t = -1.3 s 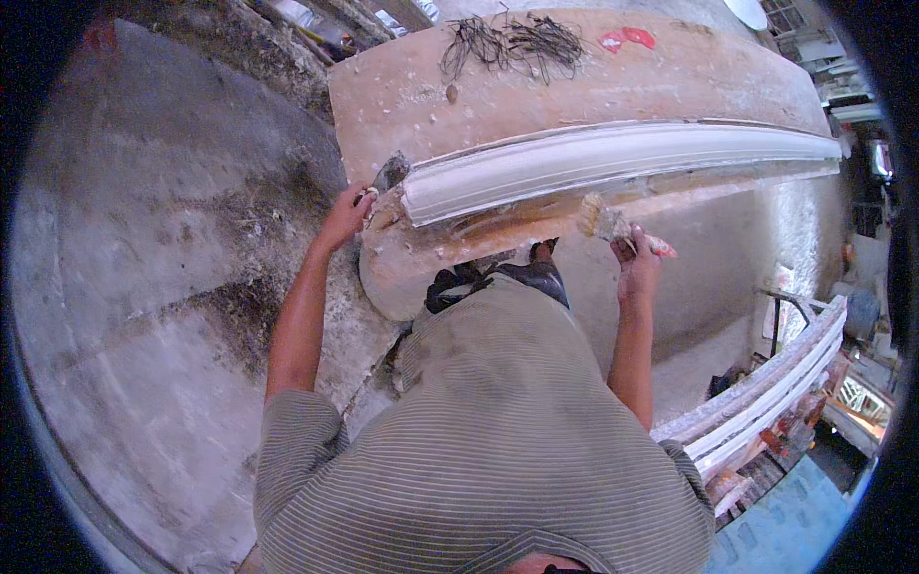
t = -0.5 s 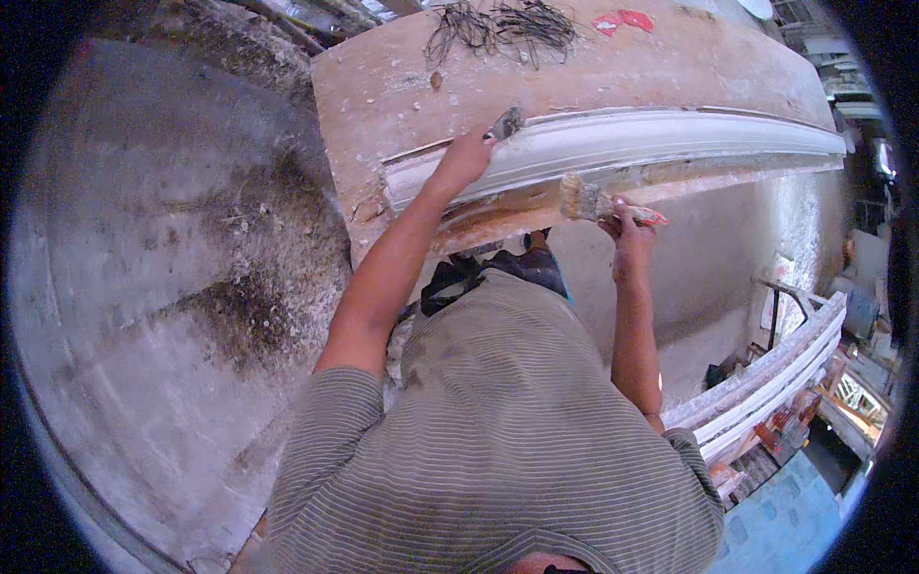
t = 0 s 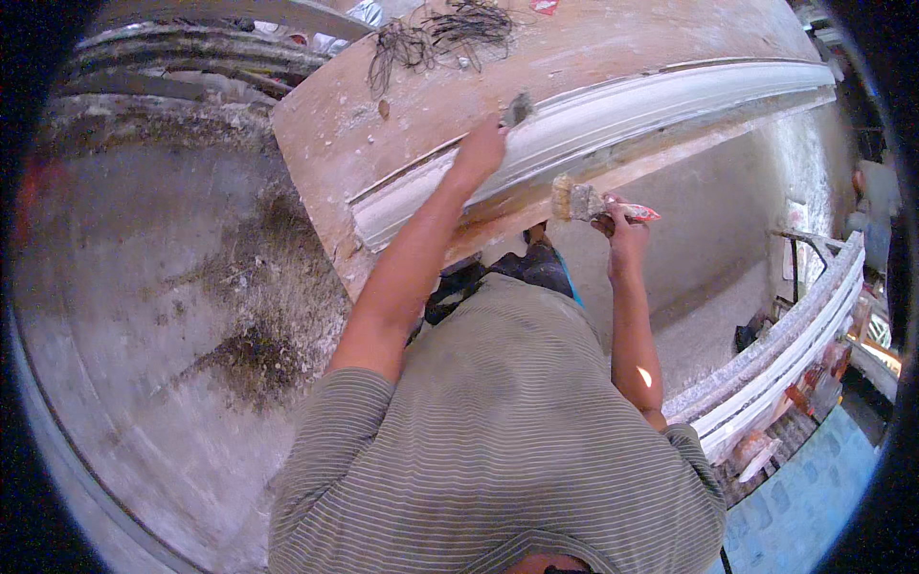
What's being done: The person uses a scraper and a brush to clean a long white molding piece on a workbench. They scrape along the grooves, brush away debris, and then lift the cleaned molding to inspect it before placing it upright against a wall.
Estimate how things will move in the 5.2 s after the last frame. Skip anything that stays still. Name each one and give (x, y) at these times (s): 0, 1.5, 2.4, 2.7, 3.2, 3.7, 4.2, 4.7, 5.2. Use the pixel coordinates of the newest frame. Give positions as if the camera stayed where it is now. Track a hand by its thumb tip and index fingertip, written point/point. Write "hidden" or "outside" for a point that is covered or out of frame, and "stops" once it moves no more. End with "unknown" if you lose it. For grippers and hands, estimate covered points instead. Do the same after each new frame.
metal scraper with yellow-black handle: (511, 115) (591, 84) (585, 106) (690, 75) (608, 95) (671, 45) (636, 88) (527, 117) (421, 171)
paintbrush with red handle: (597, 205) (703, 166) (745, 86) (735, 72) (723, 72) (682, 72) (684, 54) (579, 62) (478, 111)
left hand: (507, 129)/(495, 123) (587, 95)/(577, 92) (578, 121)/(584, 104) (682, 86)/(683, 78) (611, 108)/(597, 109) (669, 57)/(671, 62) (585, 184)/(583, 177) (535, 264)/(536, 257) (454, 300)/(458, 289)
right hand: (612, 202)/(609, 196) (712, 167)/(710, 163) (753, 86)/(749, 84) (745, 70)/(740, 67) (733, 68)/(726, 67) (679, 82)/(670, 68) (670, 76)/(651, 73) (565, 97)/(541, 102) (462, 149)/(447, 152)

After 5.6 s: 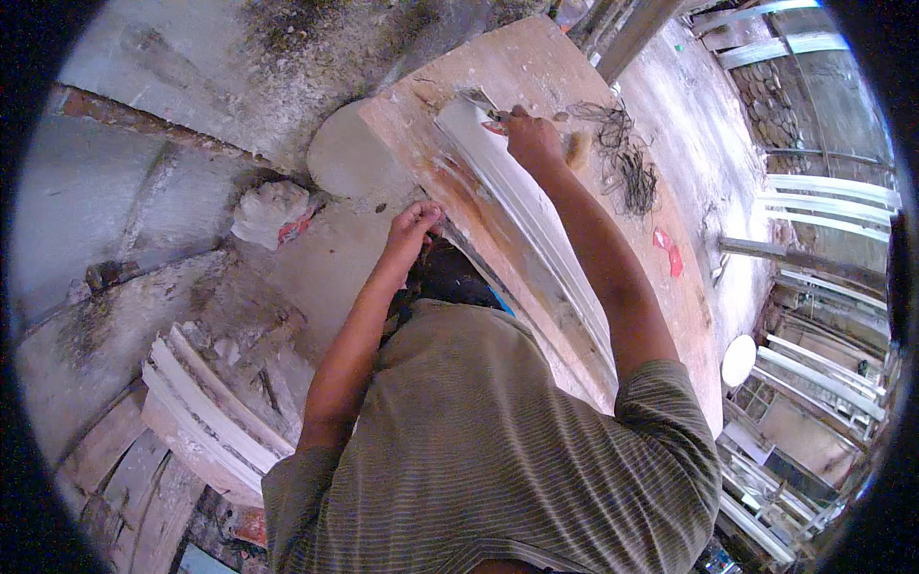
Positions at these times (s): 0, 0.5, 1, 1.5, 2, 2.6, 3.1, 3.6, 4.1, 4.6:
metal scraper with yellow-black handle: (491, 110) (446, 106) (541, 100) (526, 88) (512, 72) (478, 106) (467, 122) (468, 119) (471, 100) (488, 90)
paintbrush with red handle: (549, 141) (502, 142) (501, 167) (464, 148) (474, 114) (501, 132) (483, 133) (448, 143) (458, 140) (461, 129)
left hand: (436, 211)/(444, 211) (456, 115)/(473, 127) (507, 159)/(510, 133) (454, 164)/(473, 148) (475, 97)/(485, 115) (478, 116)/(479, 129) (468, 130)/(472, 138) (458, 158)/(459, 162) (430, 143)/(439, 123) (467, 152)/(464, 103)
right hand: (516, 133)/(509, 122) (470, 134)/(462, 111) (522, 120)/(521, 121) (496, 105)/(506, 109) (496, 107)/(510, 100) (496, 122)/(491, 125) (475, 133)/(491, 132) (449, 154)/(441, 120) (455, 109)/(461, 104) (473, 82)/(473, 91)

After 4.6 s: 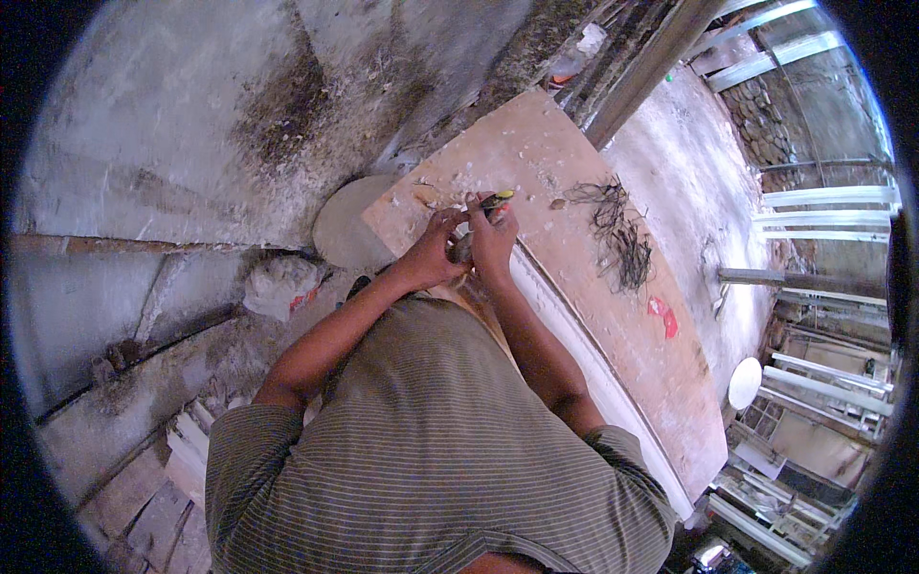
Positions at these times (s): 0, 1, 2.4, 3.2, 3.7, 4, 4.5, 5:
metal scraper with yellow-black handle: (488, 204) (509, 174) (509, 241) (494, 233) (515, 214) (436, 241) (465, 233) (414, 162)
paintbrush with red handle: (464, 244) (412, 216) (453, 200) (402, 195) (418, 204) (443, 212) (442, 279) (466, 233)
left hand: (470, 265)/(466, 214) (423, 220)/(421, 233) (454, 218)/(444, 208) (421, 206)/(422, 206) (439, 188)/(441, 199) (458, 216)/(465, 229) (465, 243)/(469, 251) (406, 175)/(412, 174)
right hand: (473, 197)/(474, 204) (525, 150)/(502, 165) (534, 225)/(517, 229) (462, 227)/(493, 236) (503, 212)/(519, 204) (425, 260)/(462, 229) (432, 290)/(454, 267) (459, 230)/(468, 219)

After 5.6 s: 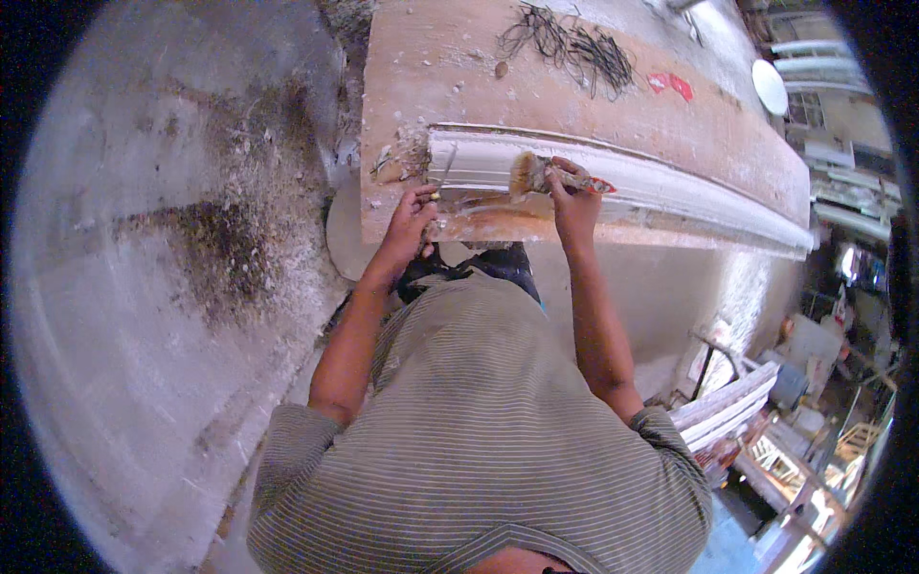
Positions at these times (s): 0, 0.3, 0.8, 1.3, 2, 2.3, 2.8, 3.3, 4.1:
metal scraper with yellow-black handle: (441, 181) (460, 176) (468, 180) (472, 178) (420, 194) (414, 194) (403, 186) (451, 180) (432, 168)
paintbrush with red handle: (554, 178) (555, 154) (595, 161) (596, 176) (588, 177) (556, 162) (579, 225) (578, 252) (548, 213)
left hand: (435, 209)/(433, 192) (482, 205)/(461, 182) (499, 183)/(467, 183) (496, 190)/(464, 186) (439, 199)/(413, 190) (408, 214)/(413, 194) (375, 188)/(394, 178) (423, 179)/(437, 173) (407, 185)/(411, 175)
right hand: (549, 172)/(556, 164) (552, 149)/(555, 138) (593, 160)/(587, 148) (595, 172)/(589, 160) (589, 172)/(581, 163) (559, 158)/(553, 148) (585, 224)/(587, 216) (583, 256)/(587, 249) (554, 213)/(550, 210)

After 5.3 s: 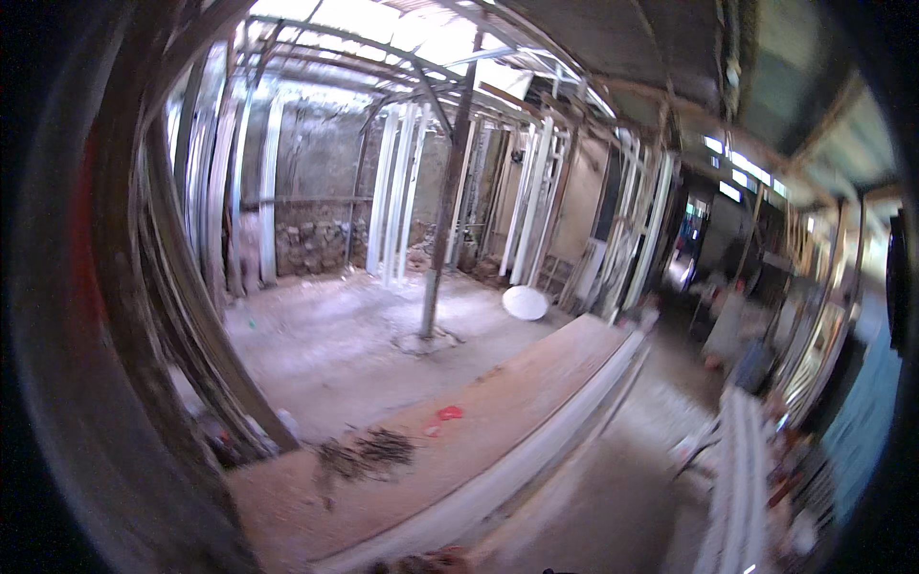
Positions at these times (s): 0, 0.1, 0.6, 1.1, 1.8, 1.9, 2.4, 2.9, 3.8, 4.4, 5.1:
metal scraper with yellow-black handle: outside outside outside outside (400, 565) outside (401, 563) (429, 560) (447, 530) (484, 502) (463, 529)
paintbrush with red handle: (422, 568) (421, 568) (418, 568) (459, 551) (452, 551) (453, 548) (460, 553) (487, 561) (480, 549) (546, 471) (595, 518)
left hand: outside outside outside outside outside outside outside/(387, 570) (412, 570)/(414, 563) (440, 542)/(434, 539) (481, 512)/(471, 508) (446, 542)/(454, 528)
right hand: (431, 548)/(430, 549) (427, 551)/(427, 552) (429, 562)/(429, 557) (465, 549)/(464, 543) (457, 549)/(457, 541) (460, 547)/(460, 539) (468, 549)/(467, 543) (493, 558)/(493, 554) (485, 549)/(483, 547) (548, 473)/(549, 471) (601, 514)/(602, 512)

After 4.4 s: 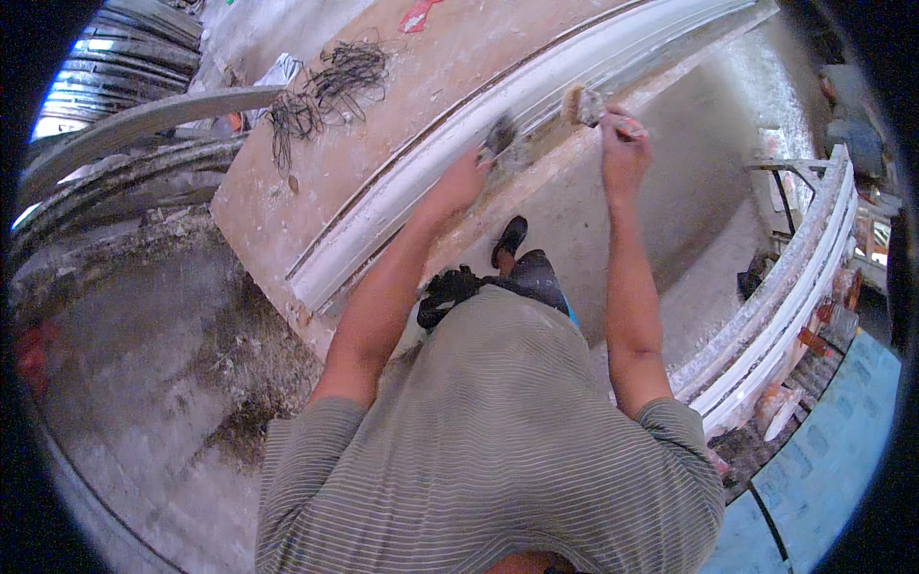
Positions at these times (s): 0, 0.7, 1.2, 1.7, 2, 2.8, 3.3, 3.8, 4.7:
metal scraper with yellow-black handle: (495, 142) (457, 192) (484, 145) (591, 63) (536, 102) (443, 190) (661, 54) (560, 98) (470, 182)
paintbrush with red handle: (600, 115) (655, 210) (677, 214) (676, 247) (659, 172) (609, 96) (709, 43) (719, 63) (689, 70)
left hand: (487, 162)/(477, 149) (429, 217)/(442, 192) (474, 169)/(467, 165) (577, 84)/(571, 90) (532, 122)/(517, 131) (443, 203)/(440, 184) (646, 66)/(646, 53) (568, 106)/(555, 113) (463, 205)/(461, 185)
right hand: (603, 120)/(606, 115) (664, 210)/(666, 206) (684, 221)/(686, 217) (683, 253)/(686, 250) (665, 179)/(664, 175) (620, 94)/(614, 87) (717, 47)/(716, 45) (729, 64)/(726, 61) (701, 70)/(697, 67)

